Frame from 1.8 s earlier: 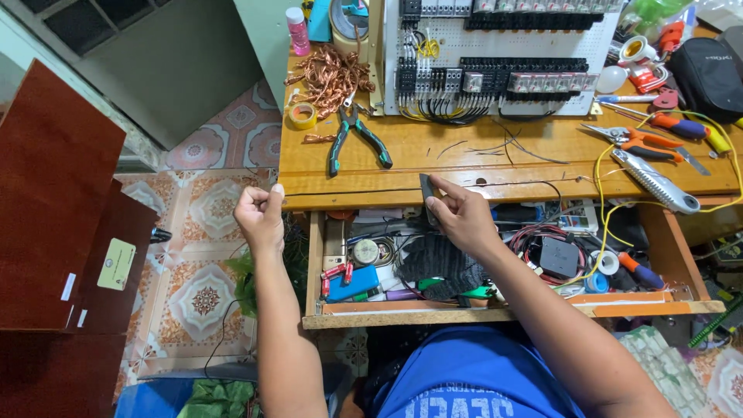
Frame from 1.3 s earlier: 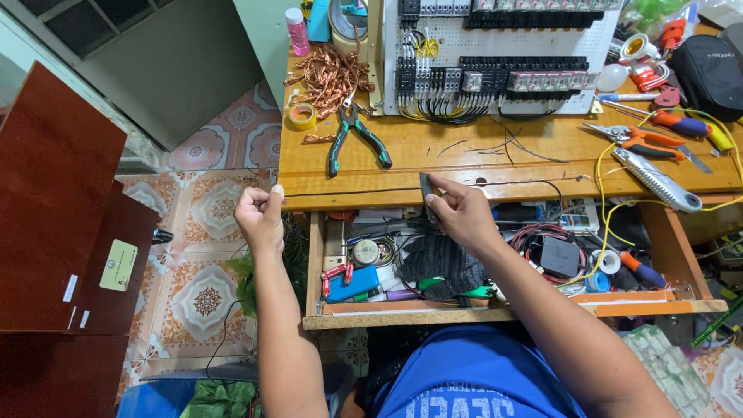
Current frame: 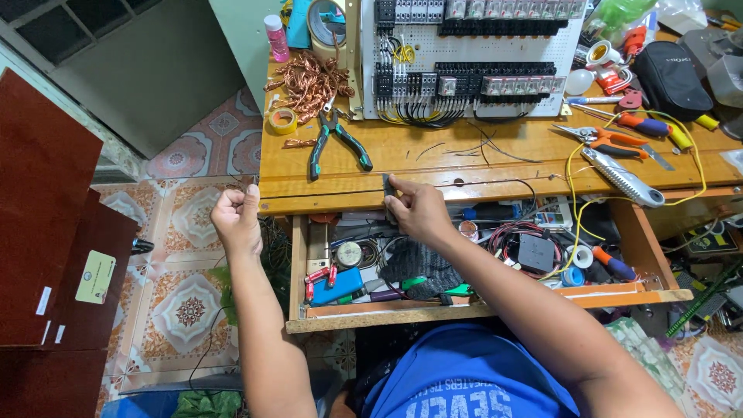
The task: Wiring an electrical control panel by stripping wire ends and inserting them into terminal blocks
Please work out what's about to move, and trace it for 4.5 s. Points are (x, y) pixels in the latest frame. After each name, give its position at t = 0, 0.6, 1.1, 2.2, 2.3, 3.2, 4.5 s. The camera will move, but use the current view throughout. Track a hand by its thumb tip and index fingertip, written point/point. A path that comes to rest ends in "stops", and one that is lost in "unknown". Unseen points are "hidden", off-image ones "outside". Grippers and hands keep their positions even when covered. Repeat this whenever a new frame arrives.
loose utility knife blade: (388, 192) (388, 193) (369, 197) (552, 120) (543, 127) (549, 132) (569, 136)
long thin black wire: (331, 194) (332, 194) (322, 194) (341, 207) (347, 208) (390, 204) (409, 193)
left hand: (251, 188)/(247, 202) (251, 185)/(248, 201) (251, 186)/(250, 202) (269, 193)/(257, 197) (276, 194)/(262, 197) (494, 196)/(482, 177) (508, 181)/(503, 168)
right hand: (390, 202)/(389, 181) (391, 206)/(389, 182) (371, 209)/(369, 185) (549, 131)/(548, 124) (542, 135)/(540, 124) (550, 138)/(552, 129) (549, 169)/(548, 160)

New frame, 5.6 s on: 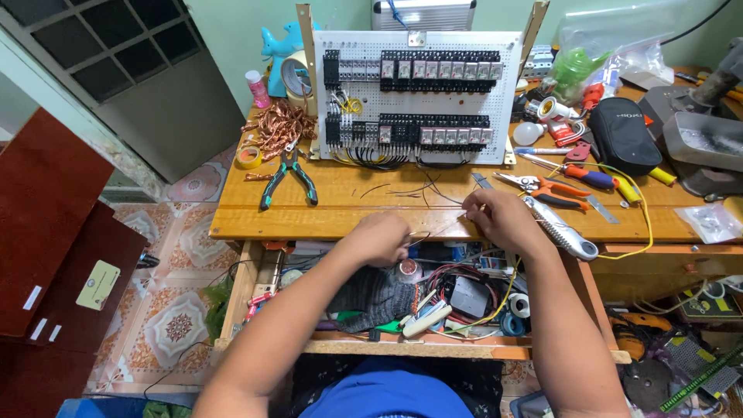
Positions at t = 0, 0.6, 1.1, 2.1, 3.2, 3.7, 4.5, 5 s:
long thin black wire: (313, 246) (257, 271) (281, 271) (328, 239) (291, 271) (324, 258) (345, 254) (336, 235)
left hand: (402, 256)/(397, 248) (361, 254)/(354, 253) (369, 253)/(369, 243) (348, 258)/(344, 269) (253, 290)/(253, 299) (284, 270)/(283, 248) (337, 253)/(340, 254) (314, 239)/(316, 234)
right hand: (472, 214)/(468, 209) (458, 224)/(455, 221) (418, 236)/(423, 235) (417, 236)/(420, 233) (430, 212)/(431, 213) (432, 209)/(433, 211) (438, 206)/(440, 204) (511, 172)/(506, 161)

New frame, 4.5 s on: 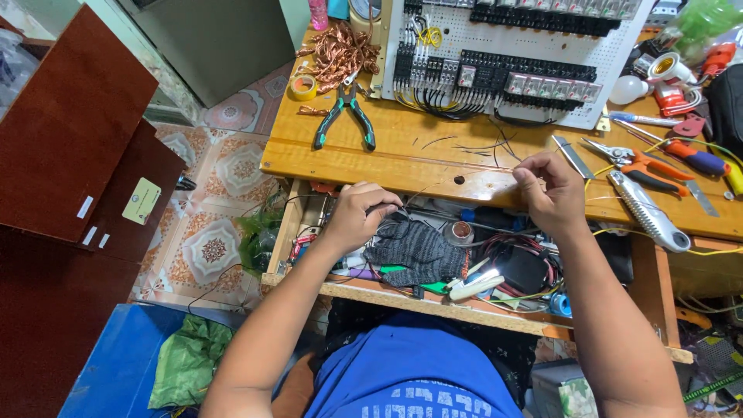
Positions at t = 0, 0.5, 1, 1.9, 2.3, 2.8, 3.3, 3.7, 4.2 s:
long thin black wire: (404, 207) (400, 186) (410, 183) (406, 187) (405, 184) (399, 173) (424, 186) (396, 169) (431, 176)
left hand: (397, 205)/(399, 206) (377, 187)/(379, 182) (386, 187)/(384, 182) (385, 181)/(383, 182) (385, 181)/(382, 181) (377, 178)/(374, 176) (409, 181)/(405, 180) (480, 173)/(475, 174) (533, 181)/(536, 176)
right hand: (517, 169)/(519, 167) (617, 139)/(615, 125) (575, 204)/(582, 200) (560, 176)/(570, 171) (584, 217)/(590, 218) (626, 155)/(638, 151) (623, 286)/(628, 288) (605, 237)/(609, 208) (582, 187)/(581, 180)

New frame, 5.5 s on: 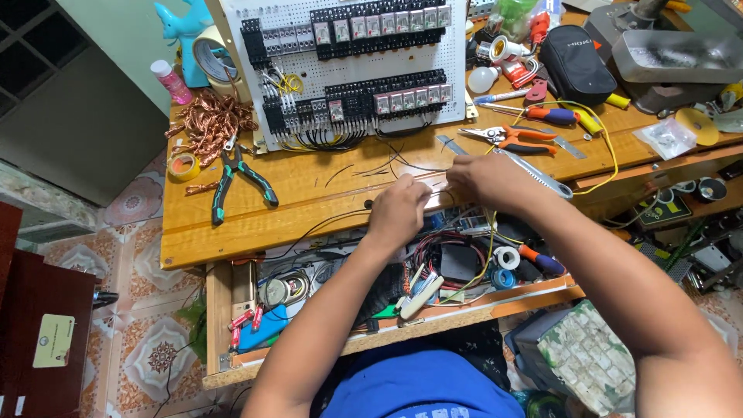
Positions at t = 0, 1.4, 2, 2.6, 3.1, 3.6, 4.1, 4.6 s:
long thin black wire: (340, 217) (333, 223) (343, 222) (351, 227) (356, 228) (335, 244) stops
left hand: (424, 201)/(429, 198) (414, 205)/(412, 199) (306, 234)/(303, 234) (306, 236)/(298, 248) (307, 244)/(301, 250) (272, 274)/(266, 276) (280, 270)/(278, 273) (274, 262)/(272, 265)
right hand: (460, 184)/(460, 182) (464, 194)/(473, 195) (463, 200)/(466, 193) (453, 210)/(458, 204) (443, 220)/(446, 214) (466, 164)/(474, 151) (463, 159)/(468, 156) (458, 166)/(465, 161)

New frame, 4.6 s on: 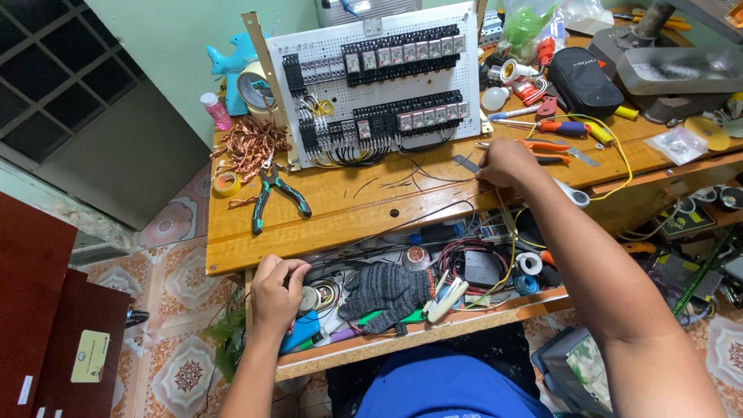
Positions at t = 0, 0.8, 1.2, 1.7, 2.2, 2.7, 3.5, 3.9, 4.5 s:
loose utility knife blade: (468, 165) (479, 148) (483, 191) (472, 205) (456, 210) (471, 204) (468, 205) (462, 204) (464, 193)
left hand: (307, 263)/(304, 267) (282, 251)/(296, 250) stops
right hand: (475, 174)/(480, 169) (491, 156)/(493, 153) (491, 204)/(488, 176) (480, 216)/(475, 196) (462, 222)/(459, 197) (479, 214)/(475, 194) (473, 212)/(471, 193) (468, 213)/(465, 194) (470, 206)/(468, 177)

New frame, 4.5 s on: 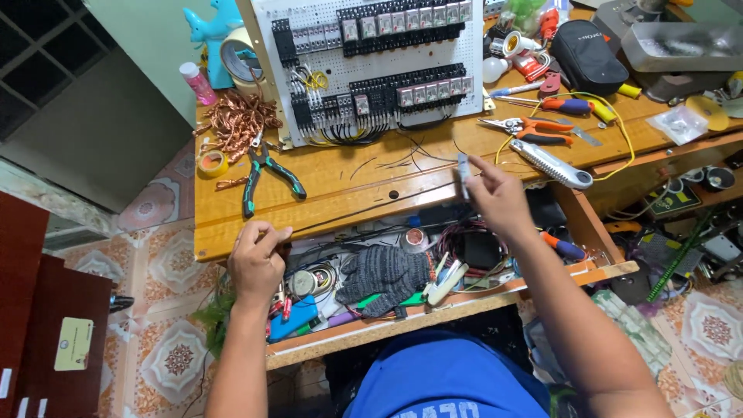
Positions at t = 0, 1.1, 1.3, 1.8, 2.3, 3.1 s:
loose utility knife blade: (464, 173) (470, 184) (470, 185) (471, 183) (469, 183) (441, 188)
right hand: (469, 187)/(468, 157) (477, 193)/(472, 173) (477, 192)/(471, 170) (479, 196)/(475, 175) (473, 192)/(469, 172) (449, 194)/(445, 170)

